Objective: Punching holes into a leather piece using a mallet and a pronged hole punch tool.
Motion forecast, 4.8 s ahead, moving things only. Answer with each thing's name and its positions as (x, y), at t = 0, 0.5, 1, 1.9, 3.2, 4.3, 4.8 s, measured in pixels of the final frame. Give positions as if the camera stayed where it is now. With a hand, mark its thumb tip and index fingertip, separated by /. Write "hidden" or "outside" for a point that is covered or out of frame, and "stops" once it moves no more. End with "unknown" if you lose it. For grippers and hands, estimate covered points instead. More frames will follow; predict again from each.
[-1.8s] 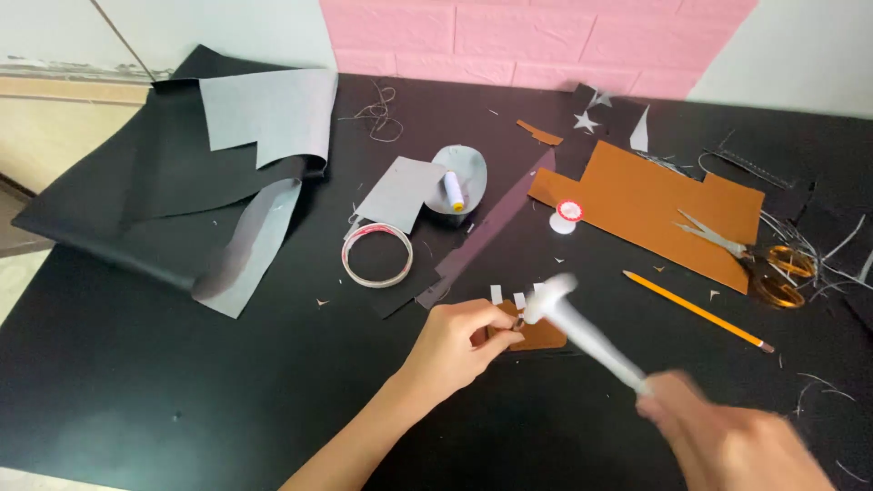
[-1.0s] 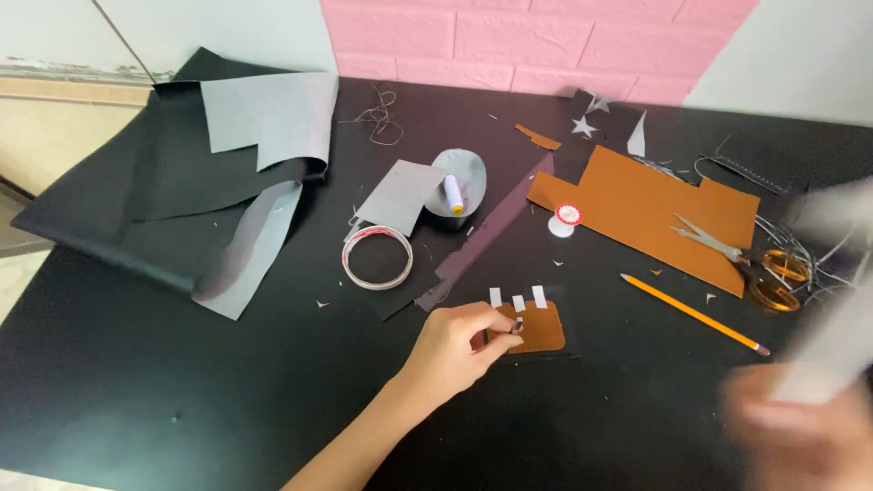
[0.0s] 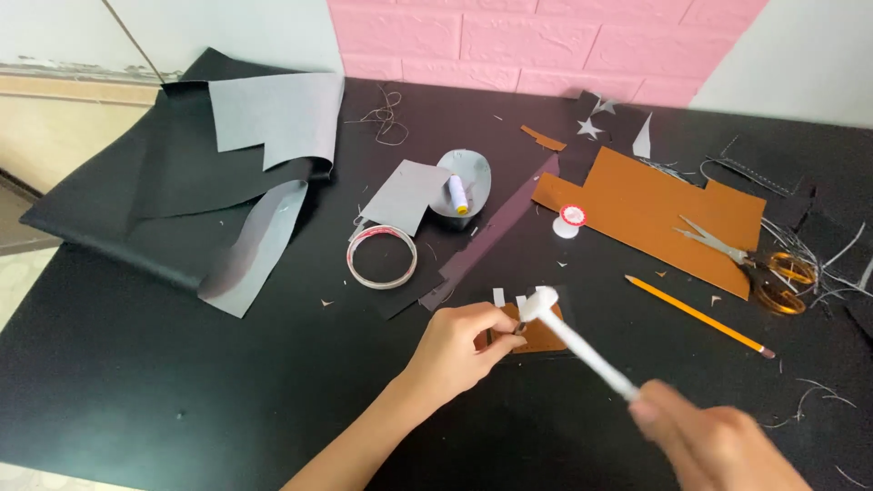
white mallet: (580, 348) (595, 343) (575, 351) (617, 300) stops
left hand: (521, 344)/(514, 336) (520, 343)/(514, 332) (519, 344)/(511, 335) (487, 347)/(482, 359) (471, 355)/(460, 378) stops
right hand: (661, 411)/(663, 428) (673, 413)/(685, 411) (673, 412)/(666, 414) (509, 350)/(504, 341) (510, 340)/(506, 337) (500, 341)/(500, 341) (499, 340)/(502, 343)

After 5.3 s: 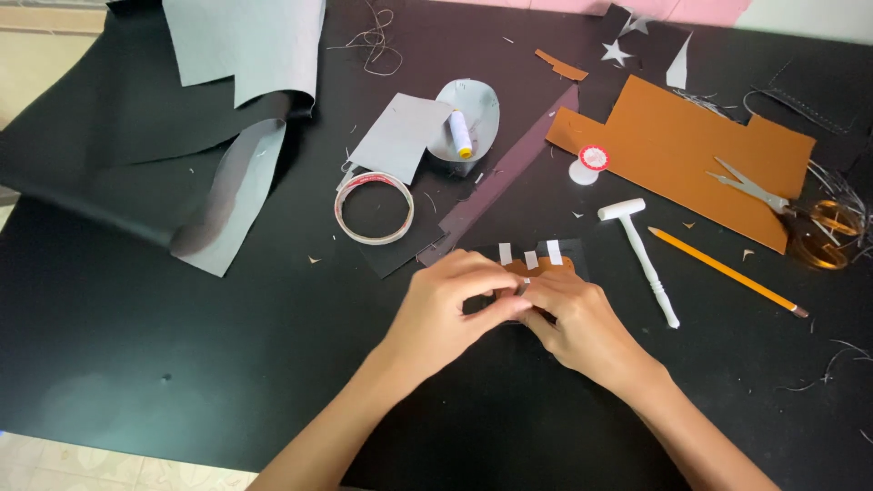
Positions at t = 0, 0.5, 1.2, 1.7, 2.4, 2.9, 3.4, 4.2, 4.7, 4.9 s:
white mallet: (642, 258) (641, 255) (639, 277) (607, 280) (771, 263) (770, 277) (828, 274) (671, 295) (633, 284) (735, 278)
left hand: (521, 302)/(524, 285) (520, 304)/(516, 295) (514, 299)/(509, 293) (513, 297)/(509, 294) (515, 301)/(509, 296) (515, 305)/(507, 303) stops
right hand: (509, 306)/(514, 316) (654, 301)/(677, 284) (709, 342)/(689, 338) (698, 347)/(687, 354) (751, 365)/(742, 354) (733, 365)/(711, 358) (736, 367)/(709, 359) (722, 391)/(712, 392) (707, 363)/(691, 359) (723, 364)/(703, 374)

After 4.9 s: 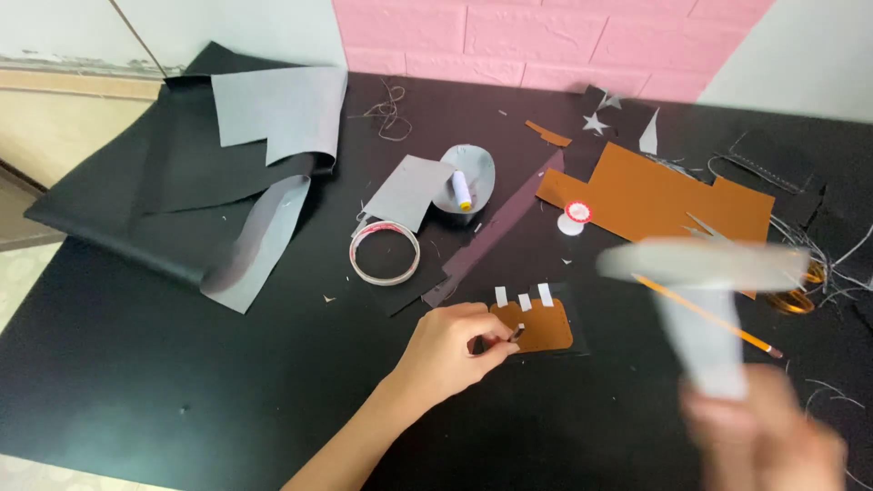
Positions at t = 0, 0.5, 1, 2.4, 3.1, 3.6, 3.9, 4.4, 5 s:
white mallet: (707, 321) (580, 347) (640, 297) (612, 308) stops
left hand: (514, 346)/(508, 342) (514, 349)/(508, 345) (509, 353)/(504, 345) (476, 352)/(469, 372) (479, 356)/(477, 367) stops
right hand: (699, 396)/(685, 407) (661, 413)/(663, 397) (663, 336)/(683, 334) (508, 340)/(501, 336) (503, 343)/(500, 342) (501, 342)/(498, 342) (499, 343)/(499, 347) stops

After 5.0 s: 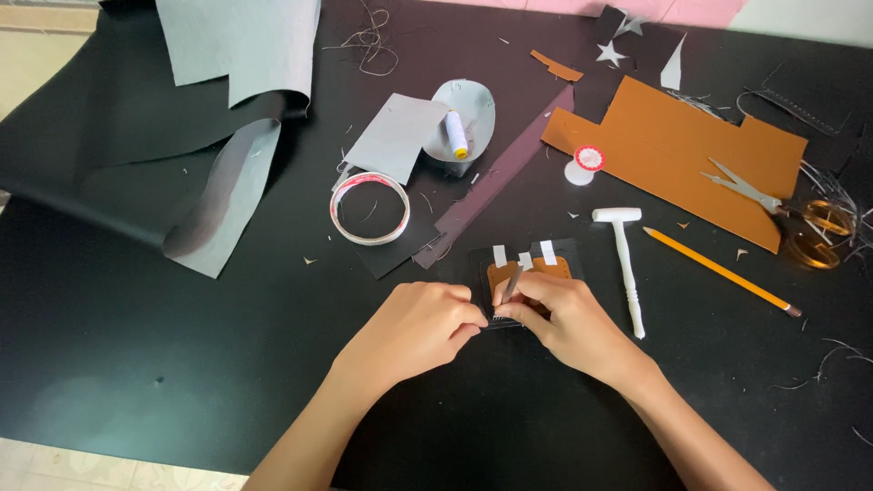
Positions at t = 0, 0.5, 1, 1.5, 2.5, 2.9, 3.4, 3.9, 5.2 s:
white mallet: (626, 269) (626, 269) (626, 269) (626, 269) (626, 269) (644, 264) (599, 299) (574, 308) (592, 306)
left hand: (475, 326)/(474, 332) (475, 325)/(474, 332) (474, 325)/(472, 333) (473, 324)/(469, 334) (515, 307)/(511, 300) (515, 312)/(507, 304) stops
right hand: (500, 305)/(501, 313) (499, 304)/(500, 311) (499, 306)/(501, 312) (501, 309)/(503, 317) (588, 297)/(607, 268) (689, 287)/(679, 290) (673, 358)/(656, 358) (674, 377)/(659, 359) (665, 372)/(662, 363)

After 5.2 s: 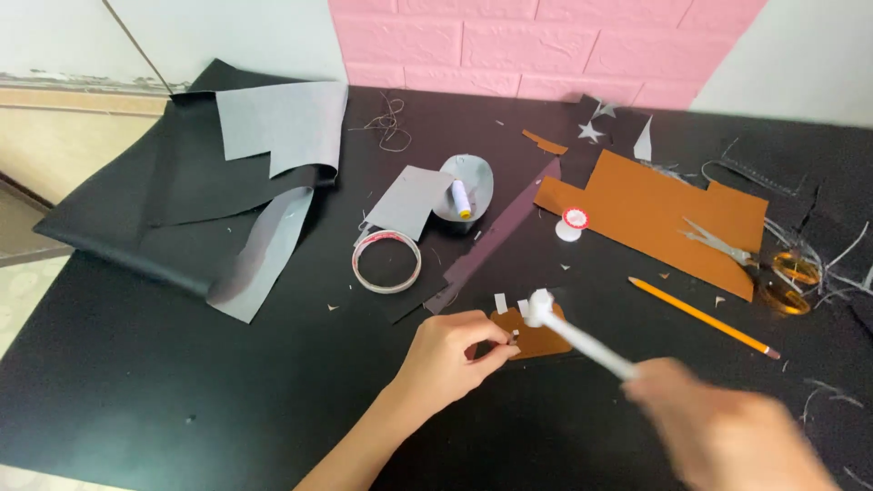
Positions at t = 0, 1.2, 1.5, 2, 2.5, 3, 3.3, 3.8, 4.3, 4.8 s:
white mallet: (578, 338) (577, 335) (627, 280) (609, 288) stops
metal pronged hole punch: (513, 337) (511, 338) (516, 331) (515, 341) (521, 337) (612, 291) (601, 302) (573, 343) (586, 253) (619, 287)
brown and black leather piece with white tape tabs: (532, 331) (532, 331) (532, 331) (532, 331) (532, 331) (531, 330) (511, 322) (507, 337) (511, 335) (488, 341)
left hand: (516, 349)/(507, 346) (513, 348)/(504, 347) (516, 348)/(502, 348) (514, 348)/(508, 344) (490, 361)/(475, 382) (483, 364)/(467, 386) (468, 344)/(463, 364) (473, 331)/(476, 318) (466, 368)/(466, 350) (459, 314)/(447, 315)
right hand: (653, 404)/(650, 397) (653, 395)/(644, 402) (666, 350)/(649, 350) (532, 357)/(533, 322) (510, 357)/(509, 351) (582, 305)/(581, 297) (578, 314)/(574, 309) (559, 359)/(552, 355) (563, 260)/(562, 255) (603, 294)/(597, 288)

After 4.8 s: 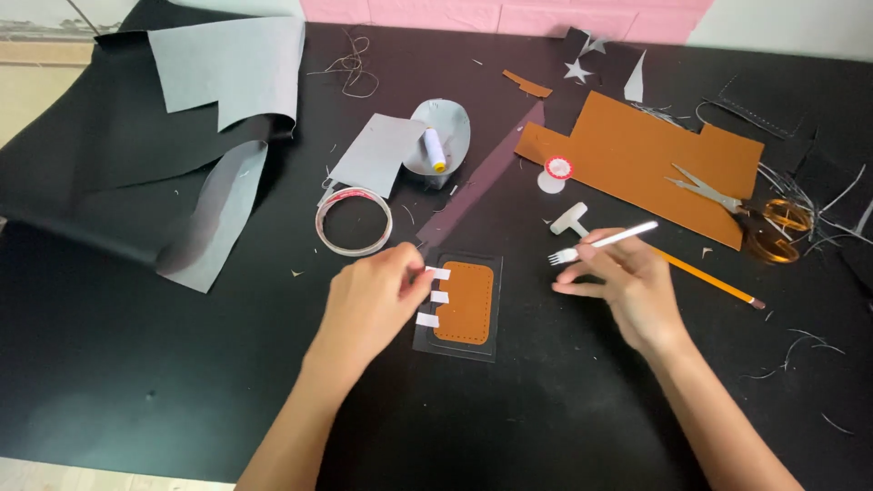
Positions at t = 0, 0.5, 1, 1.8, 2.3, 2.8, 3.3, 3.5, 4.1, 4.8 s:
metal pronged hole punch: (602, 243) (565, 260) (582, 297) (563, 316) (563, 317) (562, 316) (554, 327) (552, 330) (551, 329) (543, 332)
brown and black leather piece with white tape tabs: (462, 304) (484, 304) (494, 299) (495, 297) (495, 297) (492, 294) (500, 286) (503, 280) stops
left hand: (430, 277)/(418, 278) (448, 292)/(442, 279) (490, 363)/(486, 352) (497, 372)/(498, 350) (495, 373)/(500, 349) (495, 373)/(500, 350) (496, 376)/(503, 347) (497, 378)/(506, 348) (497, 376)/(504, 347) (541, 338)/(542, 320)
right hand: (585, 250)/(579, 244) (547, 267)/(540, 262) (565, 310)/(561, 310) (547, 333)/(545, 339) (547, 332)/(545, 340) (547, 333)/(545, 343) (537, 343)/(537, 344) (537, 347)/(536, 344) (534, 345)/(536, 343) (546, 338)/(552, 352)

